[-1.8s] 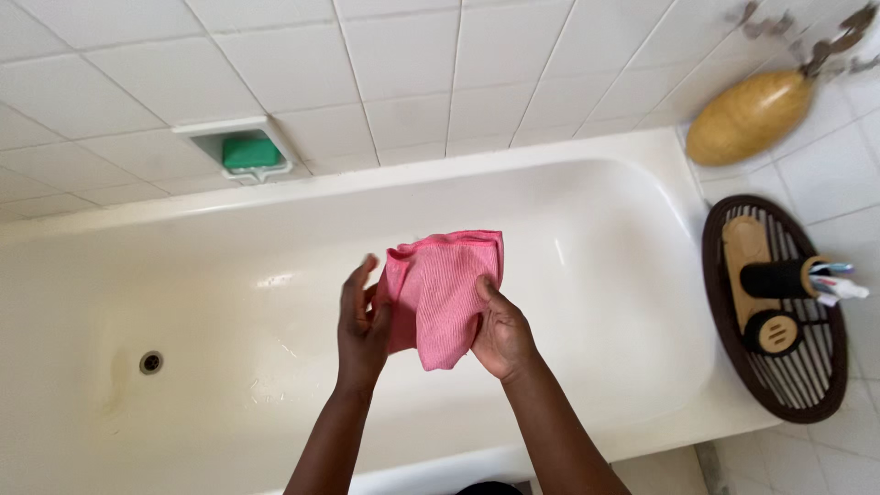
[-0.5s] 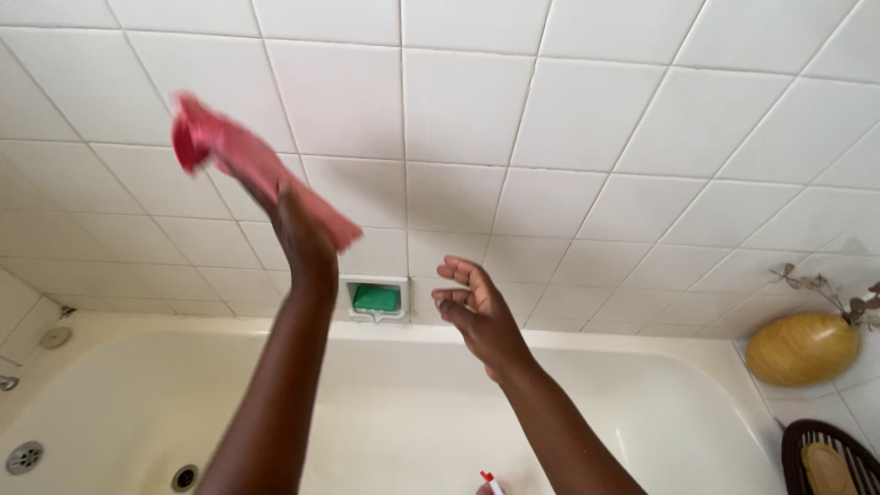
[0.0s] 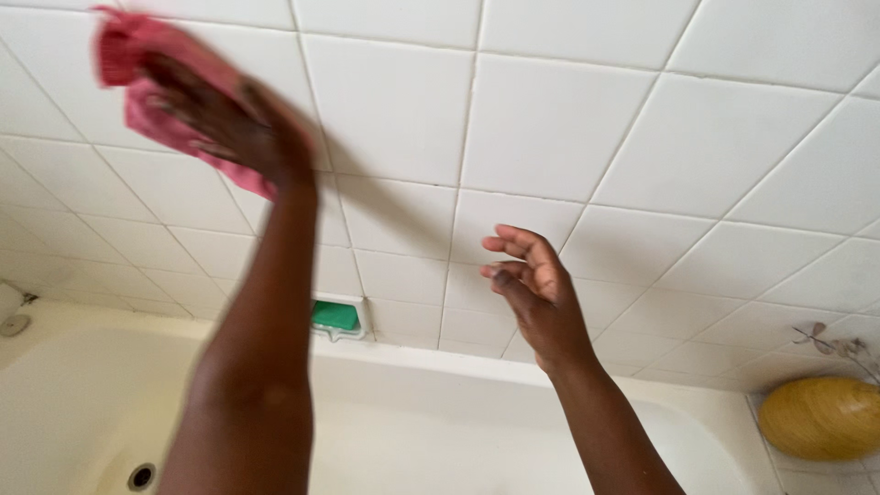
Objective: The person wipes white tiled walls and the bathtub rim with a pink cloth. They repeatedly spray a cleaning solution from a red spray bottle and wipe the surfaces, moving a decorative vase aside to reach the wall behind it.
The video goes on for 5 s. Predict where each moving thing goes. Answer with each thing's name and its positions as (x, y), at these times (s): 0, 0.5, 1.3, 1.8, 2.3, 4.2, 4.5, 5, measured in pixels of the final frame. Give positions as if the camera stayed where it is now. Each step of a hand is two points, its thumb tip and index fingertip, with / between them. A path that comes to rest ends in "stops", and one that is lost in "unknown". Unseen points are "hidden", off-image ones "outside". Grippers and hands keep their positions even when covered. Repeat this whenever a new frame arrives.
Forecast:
pink cloth: (193, 94) (622, 56) (63, 42) (558, 38) (205, 17) (290, 217) (331, 242) (442, 322)
left hand: (248, 76)/(183, 63) (611, 113)/(647, 71) (153, 22)/outside (705, 35)/outside outside (321, 238)/(287, 217) (409, 253)/(371, 239) (440, 342)/(441, 333)
right hand: (496, 272)/(498, 232) (643, 227)/(651, 214) (553, 243)/(542, 240) (605, 223)/(593, 217) (596, 235)/(581, 232) (521, 326)/(509, 327) (511, 335)/(500, 336) (454, 354)/(447, 356)

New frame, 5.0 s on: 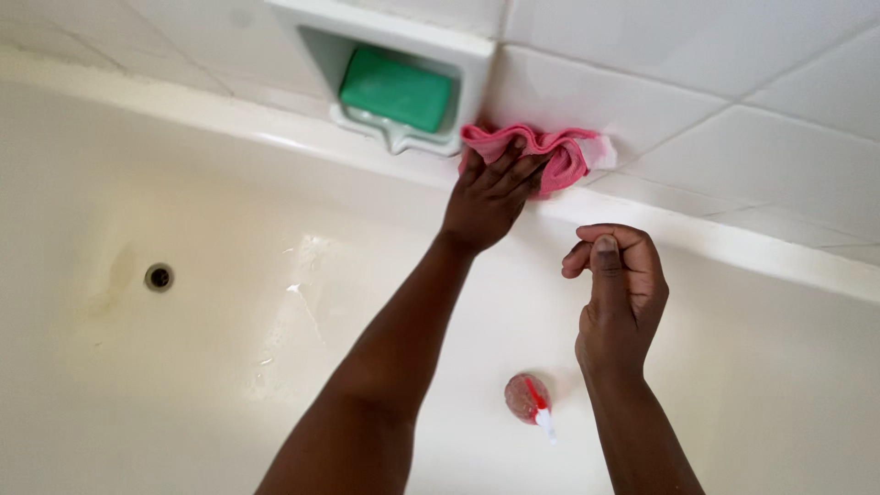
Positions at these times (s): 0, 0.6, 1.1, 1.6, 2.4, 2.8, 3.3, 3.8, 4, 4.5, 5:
pink cloth: (539, 154) (234, 106) outside outside hidden hidden hidden hidden hidden hidden hidden
left hand: (527, 187)/(533, 174) (267, 116)/(218, 103) (205, 6)/outside outside unknown
right hand: (605, 241)/(583, 239) (490, 227)/(472, 228) (585, 233)/(554, 229) outside unknown

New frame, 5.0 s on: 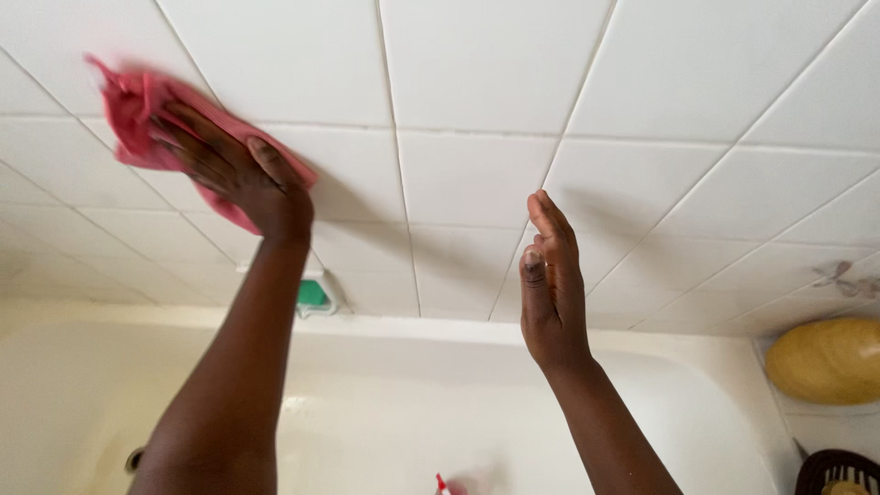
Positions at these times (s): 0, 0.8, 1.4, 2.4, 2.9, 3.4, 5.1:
pink cloth: (179, 135) (305, 240) (477, 305) (445, 324) (415, 289) (530, 264) outside
left hand: (313, 113)/(275, 82) (364, 258)/(328, 235) (470, 320)/(487, 310) (485, 336)/(450, 318) (463, 297)/(421, 285) (517, 283)/(550, 278) outside
right hand: (531, 255)/(526, 211) (464, 342)/(466, 313) (474, 343)/(470, 334) (487, 359)/(473, 358) (554, 365)/(537, 364) (605, 326)/(576, 322) (784, 235)/(758, 194)

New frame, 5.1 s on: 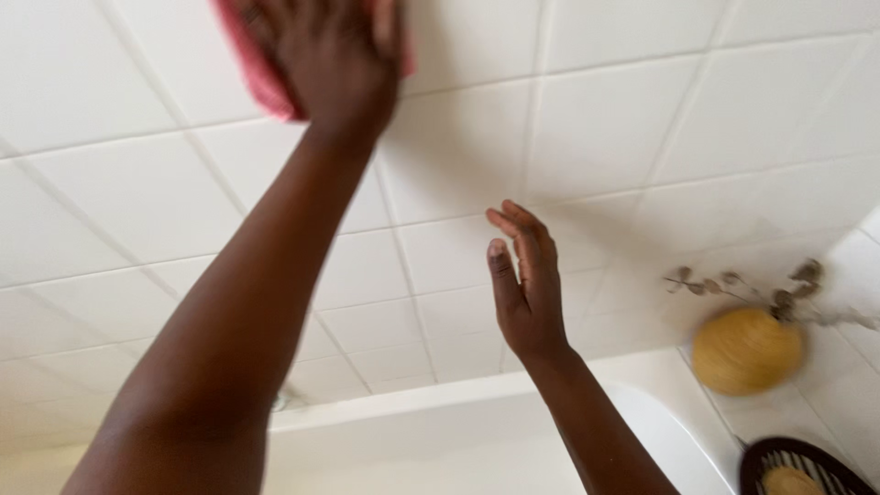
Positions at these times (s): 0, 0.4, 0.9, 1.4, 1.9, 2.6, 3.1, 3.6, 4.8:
pink cloth: (282, 62) (525, 125) (432, 365) outside outside outside outside outside outside
red and white spray bottle: outside outside outside outside outside outside outside outside (774, 471)
left hand: (337, 6)/outside (528, 161)/(551, 138) (414, 379)/(432, 356) outside outside outside outside outside outside
right hand: (498, 244)/(490, 216) (563, 303)/(543, 293) (511, 408)/(503, 401) outside outside outside outside outside (729, 412)/(738, 296)

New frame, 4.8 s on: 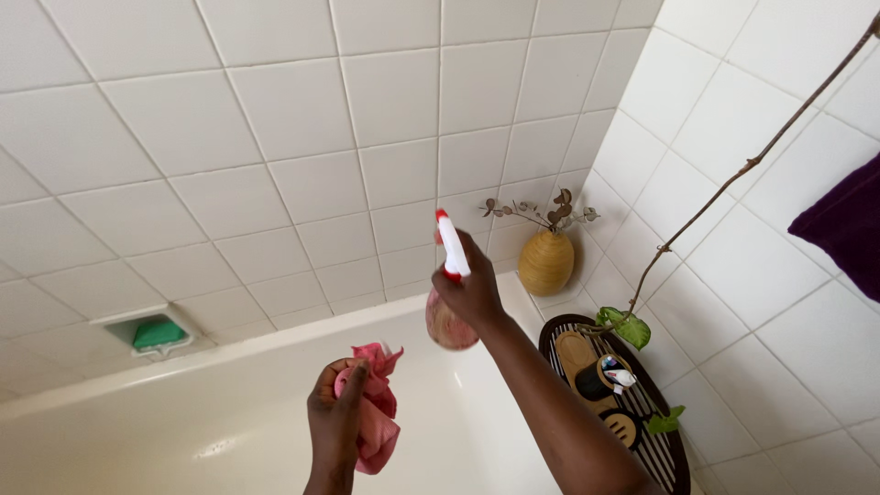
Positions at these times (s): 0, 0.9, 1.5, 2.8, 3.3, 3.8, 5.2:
pink cloth: (373, 406) (374, 389) (383, 424) (407, 433) (487, 311) (503, 295) (408, 293)
red and white spray bottle: (451, 286) (441, 318) (428, 361) (413, 417) stops
yellow vase with dried sprigs: (546, 261) (546, 261) (546, 261) (546, 261) (518, 285) (525, 283) (519, 287)
left hand: (359, 364)/(364, 366) (366, 357)/(368, 361) (376, 401)/(375, 402) (405, 418)/(402, 414) (492, 310)/(487, 291) (511, 294)/(510, 270) (409, 312)/(417, 303)
right hand: (443, 271)/(443, 234) (430, 299)/(437, 282) (420, 354)/(426, 339) (428, 440)/(430, 419) (519, 284)/(541, 273) (533, 274)/(543, 268) (439, 319)/(440, 314)

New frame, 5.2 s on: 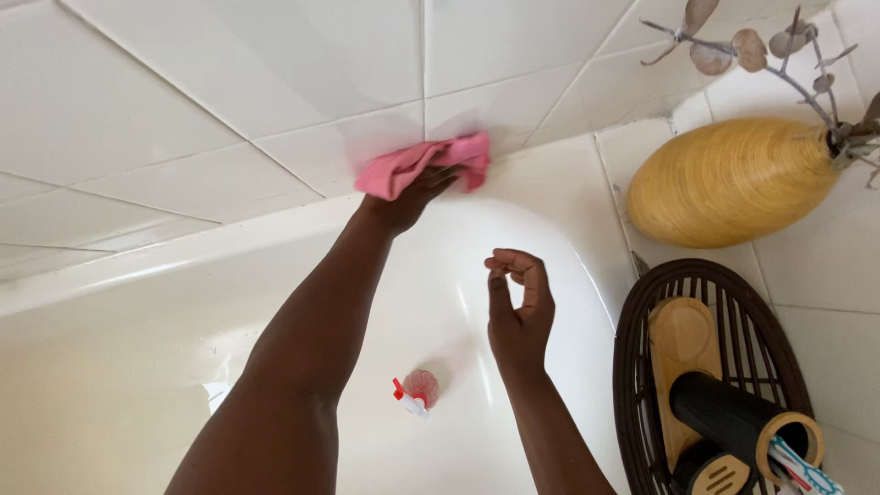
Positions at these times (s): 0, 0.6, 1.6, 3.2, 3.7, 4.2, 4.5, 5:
pink cloth: (422, 164) outside hidden hidden hidden hidden hidden (345, 2)
left hand: (425, 205)/(442, 186) (197, 64)/(125, 3) unknown
right hand: (497, 275)/(498, 259) (480, 264)/(484, 239) (622, 143)/(673, 48) unknown

